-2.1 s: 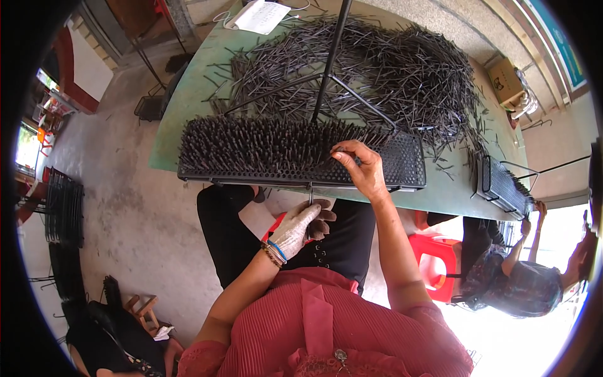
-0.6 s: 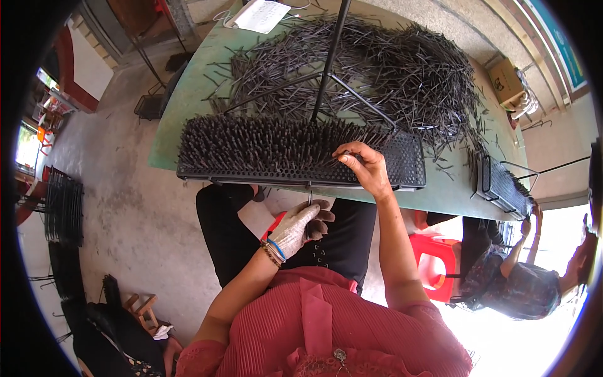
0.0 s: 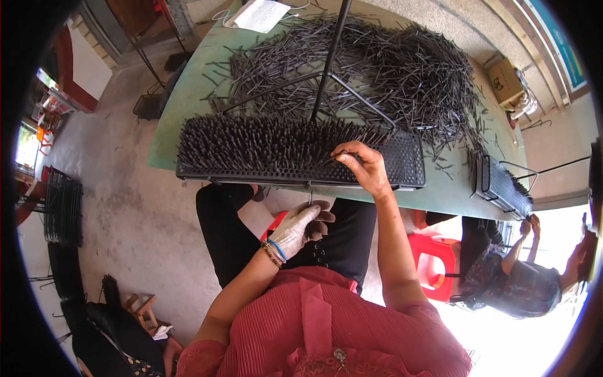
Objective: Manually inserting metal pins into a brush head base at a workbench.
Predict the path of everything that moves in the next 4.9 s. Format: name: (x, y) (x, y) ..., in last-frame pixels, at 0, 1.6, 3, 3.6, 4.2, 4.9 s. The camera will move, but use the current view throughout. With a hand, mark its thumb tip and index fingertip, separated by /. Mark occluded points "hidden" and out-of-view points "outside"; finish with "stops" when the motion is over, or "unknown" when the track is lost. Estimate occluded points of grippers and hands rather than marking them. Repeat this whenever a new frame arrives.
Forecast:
thin dark metal pin: (311, 198) (313, 203) (314, 213) (310, 216) (320, 148) (311, 159)
left hand: (316, 208)/(326, 207) (320, 214)/(329, 213) (318, 227)/(330, 224) (310, 230)/(319, 227) (302, 228)/(309, 221) (304, 235)/(310, 229)
right hand: (338, 158)/(337, 153) (333, 161)/(332, 151) (326, 196)/(329, 192) (312, 206)/(311, 204) (322, 147)/(324, 140) (310, 159)/(312, 149)

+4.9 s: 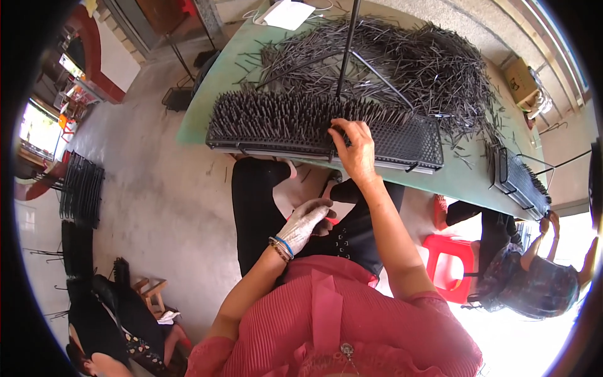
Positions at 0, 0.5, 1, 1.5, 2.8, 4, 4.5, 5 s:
left hand: (324, 208)/(330, 205) (324, 210)/(330, 207) (328, 206)/(334, 205) (324, 201)/(331, 200) (294, 146)/(301, 142) (395, 98)/(407, 79) (391, 98)/(387, 67) (385, 85)/(406, 85)
right hand: (333, 133)/(335, 122) (330, 133)/(333, 124) (332, 132)/(331, 125) (350, 125)/(348, 116) (404, 155)/(408, 146) (441, 173)/(444, 170) stops

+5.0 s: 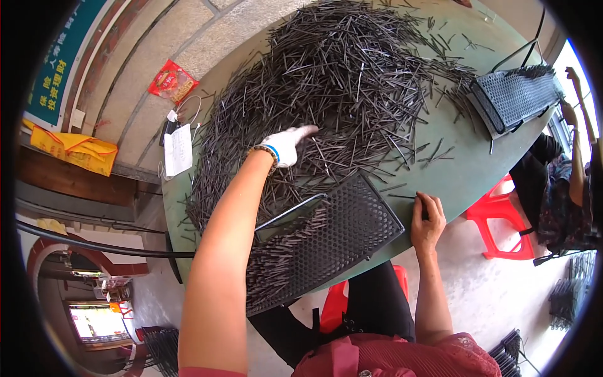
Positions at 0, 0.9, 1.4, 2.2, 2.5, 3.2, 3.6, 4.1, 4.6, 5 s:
bundle of dark metal pins: hidden hidden hidden (318, 143) (276, 98) (289, 104) (270, 100) (294, 98) (271, 99) (276, 100)
left hand: (290, 161)/(314, 129) (306, 165)/(300, 149) (313, 172)/(291, 129) (304, 164)/(299, 149) (296, 111)/(291, 110) (315, 112)/(302, 104) (283, 87)/(292, 91) (308, 84)/(319, 89) (287, 88)/(293, 88) (304, 96)/(304, 94)
right hand: (419, 200)/(420, 195) (419, 201)/(419, 195) (420, 202)/(421, 196) (420, 202)/(421, 197) (421, 202)/(422, 196) (419, 203)/(421, 197) (419, 201)/(420, 195) (355, 96)/(345, 92) (341, 81)/(328, 83) (321, 87)/(297, 83)

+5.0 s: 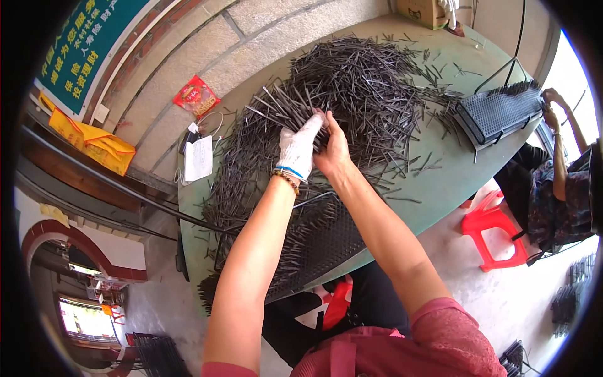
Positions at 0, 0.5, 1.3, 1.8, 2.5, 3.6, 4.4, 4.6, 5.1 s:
bundle of dark metal pins: (297, 117) (288, 136) (326, 301) (320, 304) (295, 319) (302, 315) (302, 317) (294, 317) (295, 316)
left hand: (319, 114)/(318, 113) (298, 136)/(304, 130) (339, 313)/(342, 306) (329, 316)/(330, 306) (305, 324)/(308, 316) (315, 329)/(314, 319) (311, 323)/(314, 319) (300, 319)/(306, 312) (304, 316)/(308, 312)
right hand: (331, 109)/(312, 105) (306, 115)/(281, 128) (316, 277)/(310, 275) (309, 273)/(308, 269) (277, 281)/(273, 276) (282, 296)/(288, 291) (274, 273)/(276, 268) (275, 271)/(280, 265) (284, 283)/(288, 280)

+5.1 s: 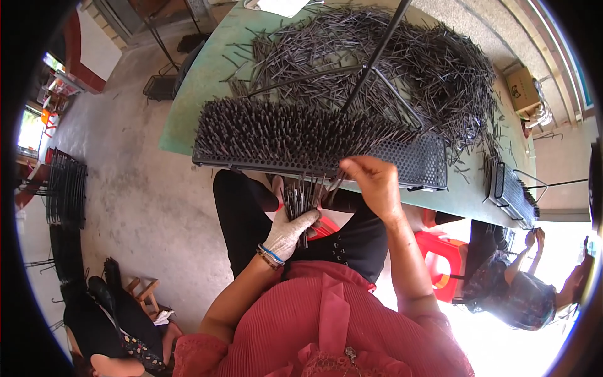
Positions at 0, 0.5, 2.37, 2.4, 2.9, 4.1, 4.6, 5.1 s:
left hand: (316, 213)/(317, 211) (315, 220)/(315, 218) (315, 223)/(314, 220) (315, 223)/(314, 220) (324, 219)/(324, 210) (320, 225)/(321, 212) stops
right hand: (345, 164)/(343, 164) (339, 149)/(339, 143) (329, 161)/(330, 151) (329, 162)/(330, 153) (338, 184)/(338, 188) (340, 161)/(343, 154) (340, 164)/(343, 152) (341, 168)/(343, 162)

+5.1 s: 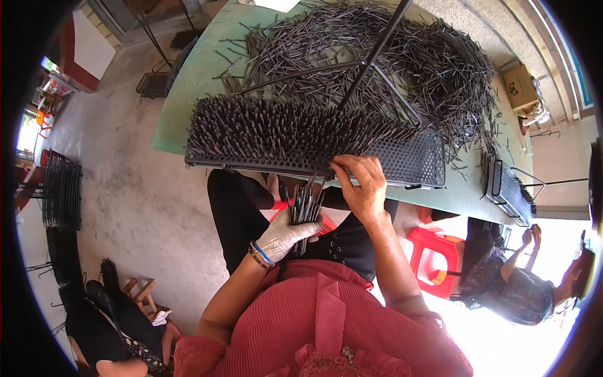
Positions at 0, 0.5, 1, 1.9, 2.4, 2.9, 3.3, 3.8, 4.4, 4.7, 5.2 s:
bundle of dark metal pins: (303, 211) (307, 211) (306, 211) (310, 209) (326, 208) (323, 205) (315, 211) (316, 213) (320, 212) stops
left hand: (318, 226)/(318, 216) (319, 222)/(321, 220) (319, 225)/(318, 222) (321, 223)/(321, 223) (337, 228)/(337, 225) (334, 217)/(335, 218) (325, 228)/(326, 228) (326, 229)/(328, 230) (330, 229)/(330, 232) (328, 228)/(330, 232) (331, 228)/(334, 224)
right hand: (337, 167)/(339, 160) (343, 160)/(350, 140) (340, 159)/(352, 139) (339, 161)/(339, 144) (341, 186)/(341, 190) (381, 148)/(378, 145) (364, 148)/(365, 144) (350, 159)/(355, 148) (347, 162)/(345, 149) (350, 168)/(338, 149) (364, 167)/(368, 153)

